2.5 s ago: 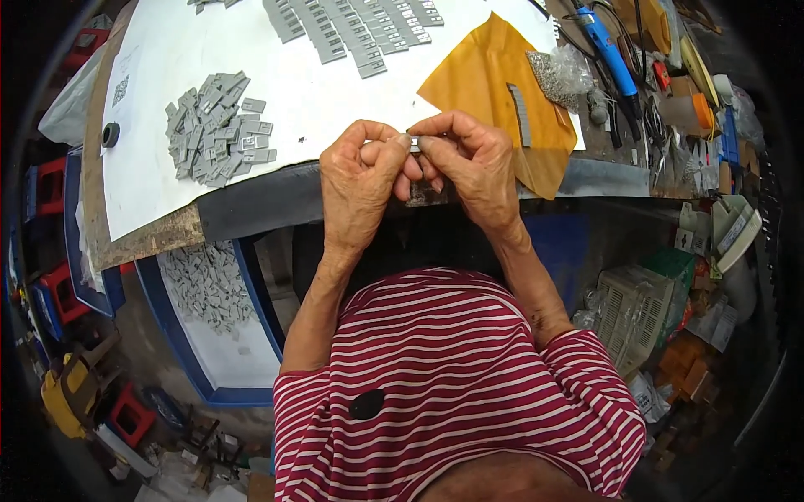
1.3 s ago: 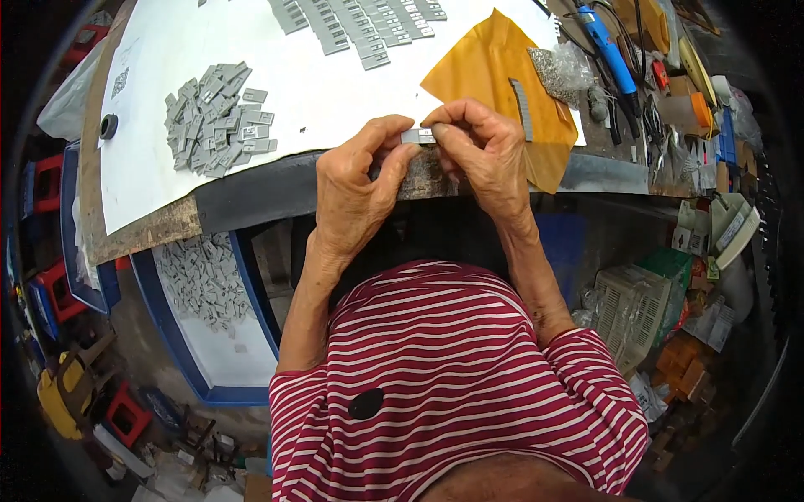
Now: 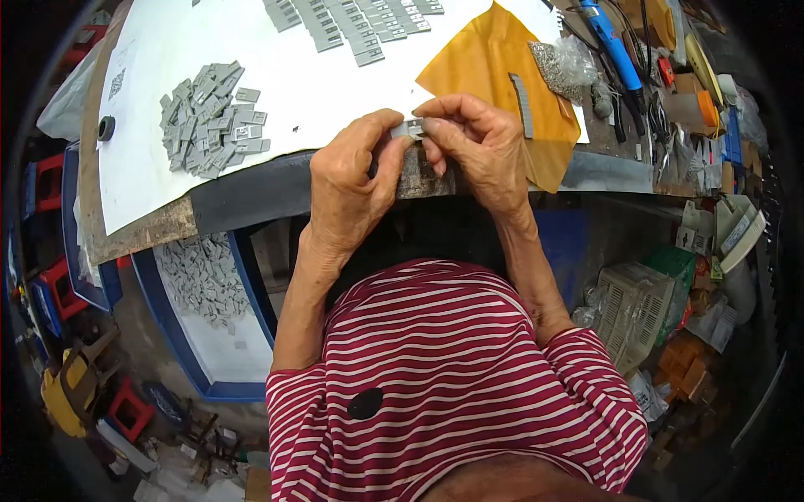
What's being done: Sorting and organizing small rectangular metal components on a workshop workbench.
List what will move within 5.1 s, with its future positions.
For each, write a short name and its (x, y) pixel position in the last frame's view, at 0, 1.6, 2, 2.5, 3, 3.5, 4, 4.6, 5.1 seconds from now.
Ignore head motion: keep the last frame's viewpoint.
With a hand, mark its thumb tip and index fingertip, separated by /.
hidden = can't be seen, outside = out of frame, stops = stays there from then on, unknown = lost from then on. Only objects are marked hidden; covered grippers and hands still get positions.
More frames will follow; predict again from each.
gray rectangular plate: (408, 128) (287, 46) (294, 46) (292, 48) (294, 32) (279, 34) (291, 31) stops
gray rectangular plate: (251, 117) (251, 117) (251, 117) (251, 117) (251, 117) (251, 117) (251, 117) (294, 112) (337, 111)
left hand: (402, 141)/(398, 120) (294, 50)/(285, 44) (294, 56)/(284, 50) (292, 56)/(285, 49) (290, 39)/(283, 34) (273, 35)/(271, 33) (242, 123)/(241, 117) (250, 121)/(243, 117) (329, 113)/(327, 106)
right hand: (430, 121)/(419, 115) (415, 118)/(405, 112) (410, 124)/(401, 118) unknown

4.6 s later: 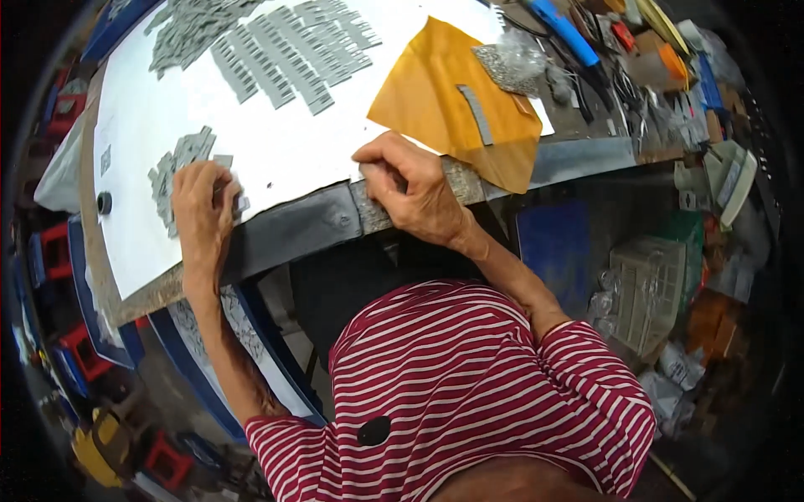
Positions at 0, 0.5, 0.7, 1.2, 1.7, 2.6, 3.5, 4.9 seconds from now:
gray rectangular plate: (263, 172) (296, 165) (319, 178) (320, 183) (337, 177) (347, 166) (357, 168) (365, 173)
small shiny metal clip: hidden hidden hidden hidden hidden (364, 153) (365, 164) (368, 171)
left hand: (228, 184)/(221, 182) (291, 168)/(289, 161) (319, 179)/(318, 170) (324, 188)/(323, 173) (344, 188)/(341, 165) (349, 175)/(348, 154) (357, 179)/(359, 157) (357, 170)/(363, 172)
right hand: (369, 165)/(360, 160) (485, 84)/(480, 76) (475, 86)/(473, 79) (473, 88)/(475, 83) (474, 82)/(474, 77) (371, 147)/(368, 147) (374, 161)/(366, 154) (375, 160)/(364, 148)

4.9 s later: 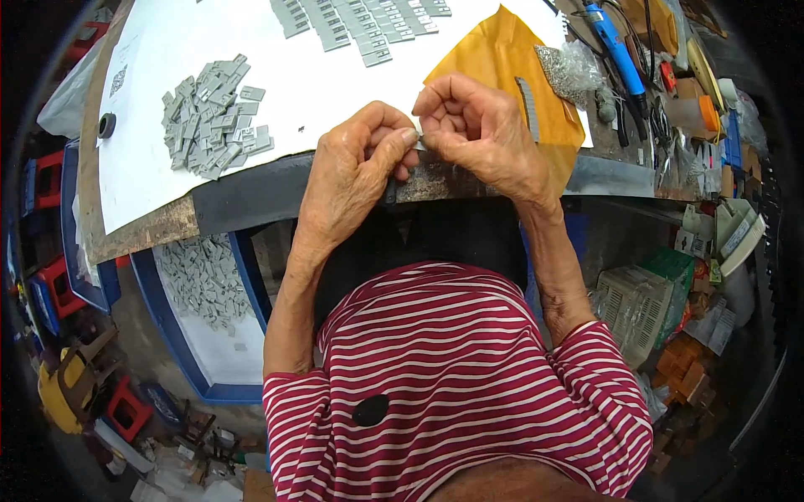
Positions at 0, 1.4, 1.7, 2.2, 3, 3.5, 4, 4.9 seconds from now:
gray rectangular plate: (416, 138) (395, 130) (358, 100) (305, 55) (308, 54) (305, 44) (303, 37) (304, 35)
small shiny metal clip: (420, 137) (403, 127) (366, 98) (312, 52) (314, 53) (310, 43) hidden hidden
left hand: (410, 133)/(412, 137) (386, 141)/(387, 121) (352, 109)/(348, 93) (305, 63)/(299, 56) (306, 64)/(299, 54) (300, 53)/(295, 48) (300, 42)/(293, 28) (241, 99)/(242, 83)
right hand: (430, 127)/(422, 112) (414, 121)/(409, 116) (418, 116)/(414, 116) (409, 134)/(408, 129) stops

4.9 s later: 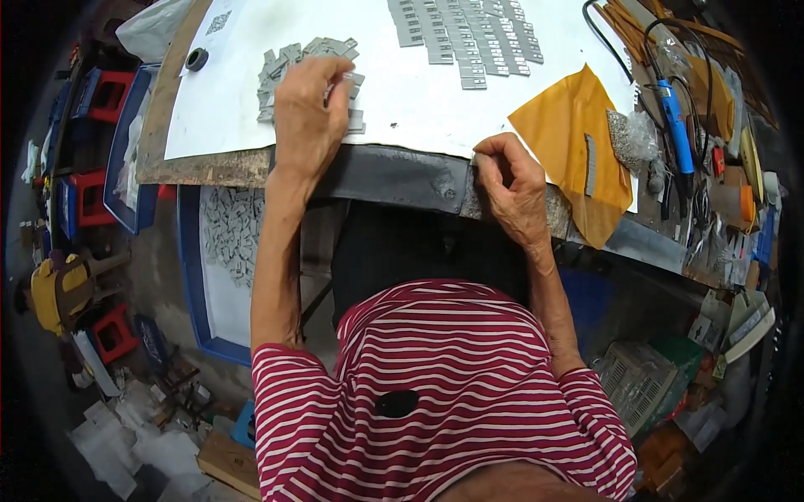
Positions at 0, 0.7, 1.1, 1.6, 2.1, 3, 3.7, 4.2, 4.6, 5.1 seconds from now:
gray rectangular plate: hidden hidden hidden (351, 122) (354, 120) (440, 171) (477, 161) stops
small shiny metal clip: hidden hidden hidden hidden hidden hidden (590, 131) (582, 134) (557, 131) (552, 133)
left hand: (343, 81)/(348, 67) (342, 128)/(343, 120) (340, 129)/(341, 122) (342, 130)/(350, 119) (341, 125)/(346, 119) (438, 165)/(435, 150) (469, 152)/(467, 149) (470, 153)/(473, 146) stops
right hand: (482, 159)/(482, 155) (483, 158)/(481, 154) (520, 183)/(519, 175) (597, 140)/(598, 133) (596, 141)/(596, 132) (596, 140)/(596, 135) (599, 133)/(597, 136) (588, 133)/(584, 138) (566, 132)/(560, 136) (561, 135)/(555, 135)

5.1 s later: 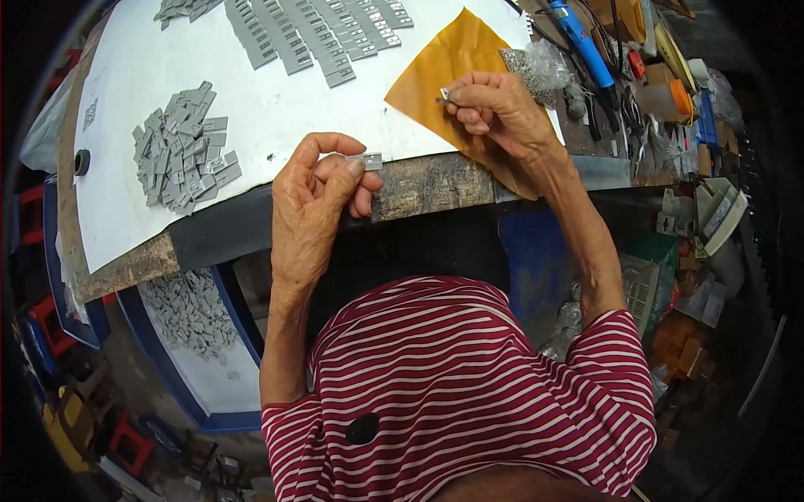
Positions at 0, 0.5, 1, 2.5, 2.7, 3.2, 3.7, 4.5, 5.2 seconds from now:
gray rectangular plate: (367, 162) (371, 152) (376, 155) (385, 167) (386, 166) (387, 159) (342, 131) (274, 85) (276, 86)
small shiny metal clip: (445, 95) (437, 103) (394, 150) (393, 163) (393, 163) (394, 157) (352, 129) (281, 81) (281, 83)
left hand: (360, 159)/(362, 149) (366, 158)/(367, 140) (371, 163)/(370, 141) (383, 173)/(384, 155) (385, 176)/(386, 155) (385, 174)/(381, 159) (340, 145)/(331, 128) (272, 92)/(263, 88) (271, 94)/(265, 88)
right hand: (455, 95)/(449, 97) (448, 101)/(443, 102) (406, 148)/(405, 141) (404, 162)/(398, 151) (400, 163)/(394, 153) (402, 154)/(397, 151) (398, 123)/(378, 130) (416, 182)/(401, 179) (434, 195)/(417, 189)

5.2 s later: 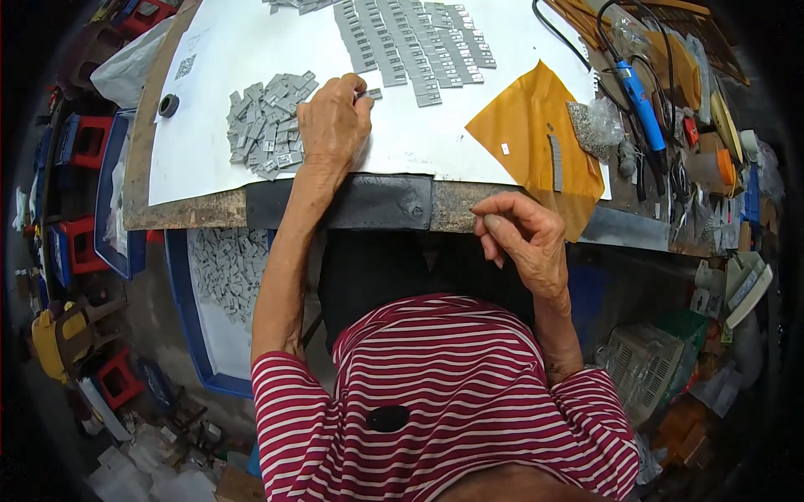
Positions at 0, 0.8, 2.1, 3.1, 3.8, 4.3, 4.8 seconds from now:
gray rectangular plate: (371, 94) (368, 81) stops
left hand: (365, 100)/(360, 93) (366, 81)/(358, 77) (385, 154)/(386, 142) (515, 144)/(510, 157) (518, 138)/(513, 155) (538, 132)/(525, 150) (551, 123)/(527, 131)
right hand: (490, 218)/(476, 210) (491, 225)/(479, 216) (509, 152)/(511, 144) (519, 164)/(528, 156) (562, 124)/(565, 120) (548, 115)/(560, 118) (560, 115)/(566, 118)

